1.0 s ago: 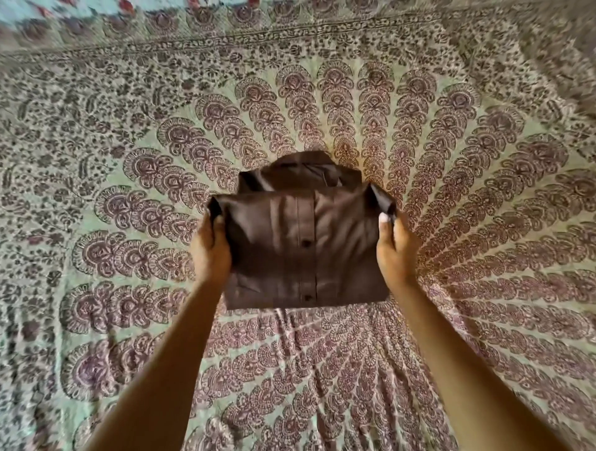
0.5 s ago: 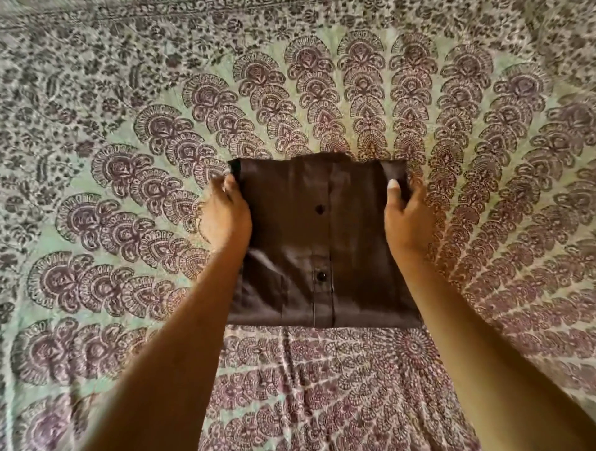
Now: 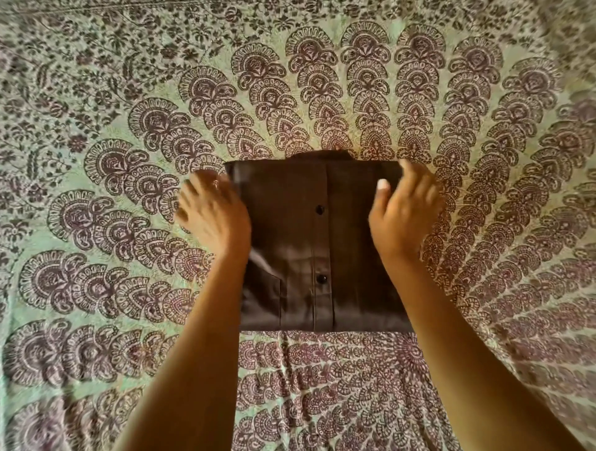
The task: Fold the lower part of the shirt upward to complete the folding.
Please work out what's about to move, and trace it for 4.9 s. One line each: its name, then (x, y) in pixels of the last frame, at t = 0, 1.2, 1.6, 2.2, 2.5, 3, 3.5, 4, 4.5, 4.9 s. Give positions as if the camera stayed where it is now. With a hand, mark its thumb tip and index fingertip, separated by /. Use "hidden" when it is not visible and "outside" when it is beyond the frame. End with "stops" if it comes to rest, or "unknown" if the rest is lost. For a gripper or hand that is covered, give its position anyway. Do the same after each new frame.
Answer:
dark brown collared shirt: (319, 244) (321, 242) (319, 244) (304, 220) (231, 304) hidden hidden hidden hidden hidden
left hand: (218, 178)/(201, 178) (232, 226)/(214, 212) (253, 231)/(247, 234) (271, 176)/(272, 150) (308, 419)/(401, 258) outside unknown
right hand: (385, 178)/(403, 162) (362, 227)/(387, 199) (364, 238)/(388, 216) (384, 206)/(382, 185) unknown

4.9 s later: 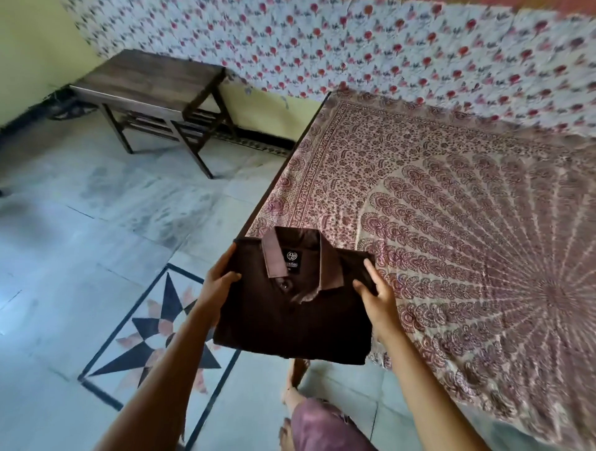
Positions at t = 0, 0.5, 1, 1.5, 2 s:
dark brown collared shirt: (294, 299) (280, 264) (287, 253) stops
left hand: (237, 280)/(236, 245) (239, 248)/(246, 223) (258, 236)/(262, 217) (275, 245)/(276, 232) (273, 255)/(271, 240)
right hand: (350, 280)/(361, 257) (321, 261)/(334, 248) (324, 254)/(336, 241) (309, 260)/(324, 251) (308, 266)/(325, 258)

